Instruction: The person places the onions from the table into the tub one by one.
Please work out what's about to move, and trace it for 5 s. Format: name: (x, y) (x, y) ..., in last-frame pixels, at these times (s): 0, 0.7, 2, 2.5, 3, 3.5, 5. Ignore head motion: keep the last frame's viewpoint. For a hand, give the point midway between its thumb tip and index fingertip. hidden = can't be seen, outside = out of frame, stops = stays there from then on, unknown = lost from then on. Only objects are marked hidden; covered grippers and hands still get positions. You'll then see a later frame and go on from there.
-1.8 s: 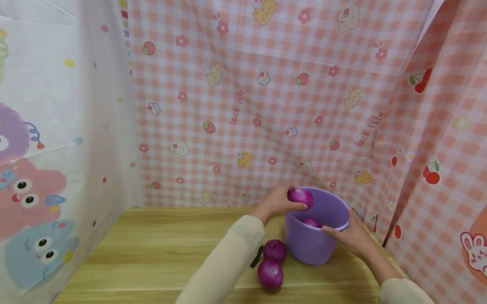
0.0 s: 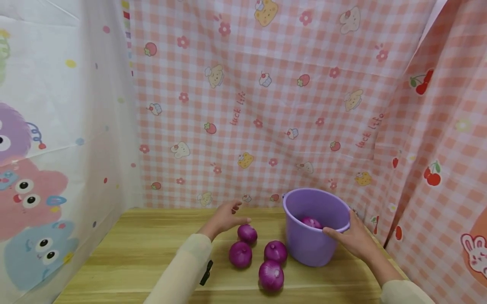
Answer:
red onion: (240, 254) (240, 254) (241, 254) (242, 254) (242, 252) (243, 244) (265, 208)
left hand: (246, 208) (236, 230) (240, 248) (240, 249) (240, 247) (240, 239) (261, 203)

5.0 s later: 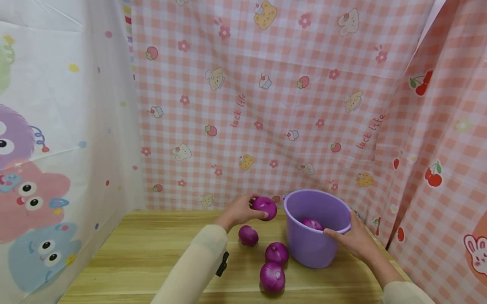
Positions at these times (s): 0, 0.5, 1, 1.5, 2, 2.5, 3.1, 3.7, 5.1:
red onion: (265, 209) (279, 201) (299, 201) (327, 224) stops
left hand: (262, 204) (276, 197) (296, 198) (297, 198) (286, 196) (269, 199) (252, 211) (249, 223) (248, 230)

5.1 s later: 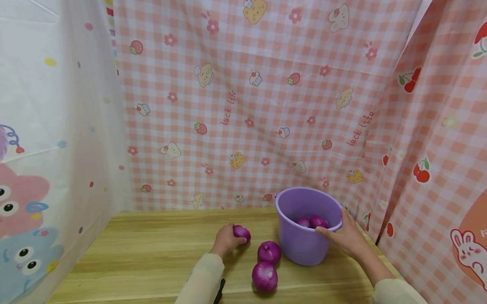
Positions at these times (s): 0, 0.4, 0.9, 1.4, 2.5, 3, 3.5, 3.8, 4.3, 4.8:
red onion: (241, 235) (239, 232) (240, 222) (244, 212) (275, 194) (293, 197) (296, 217) stops
left hand: (240, 229) (239, 227) (239, 217) (243, 207) (273, 190) (290, 193) (289, 195) (284, 194) (272, 195) (261, 207)

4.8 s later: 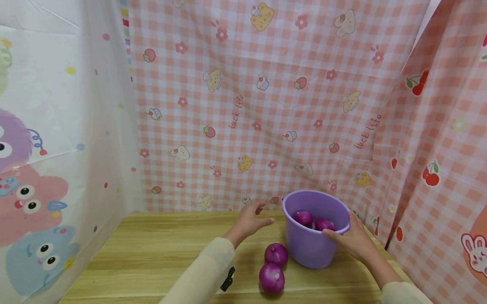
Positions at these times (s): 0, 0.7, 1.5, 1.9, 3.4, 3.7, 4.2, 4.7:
large red onion: (272, 279) (272, 279) (272, 278) (271, 278) (271, 266) (273, 254) (276, 236) (280, 219)
left hand: (268, 208) (266, 237) (268, 266) (269, 268) (269, 259) (271, 248) (273, 231) (278, 215)

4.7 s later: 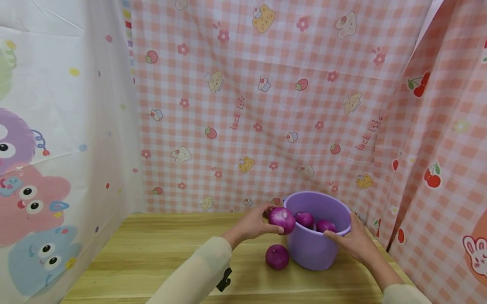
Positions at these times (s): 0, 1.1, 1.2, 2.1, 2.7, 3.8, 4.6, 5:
large red onion: (282, 220) (305, 206) (307, 207) (312, 220) stops
left hand: (279, 216) (301, 201) (303, 201) (278, 197) (268, 213) (267, 240) (270, 247) (272, 248)

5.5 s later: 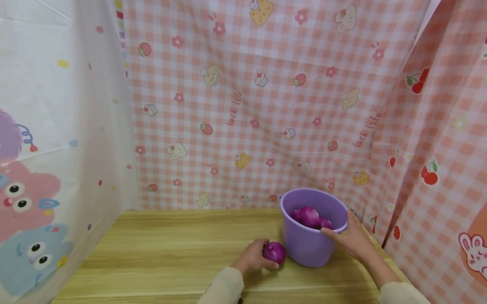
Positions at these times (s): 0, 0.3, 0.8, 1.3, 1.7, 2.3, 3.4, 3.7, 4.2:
red onion: (274, 253) (274, 254) (270, 246) (264, 237) (262, 228) (262, 207) (288, 193) (293, 194) (298, 206)
left hand: (271, 248) (271, 248) (267, 243) (262, 233) (260, 224) (261, 205) (286, 191) (291, 192) (292, 191)

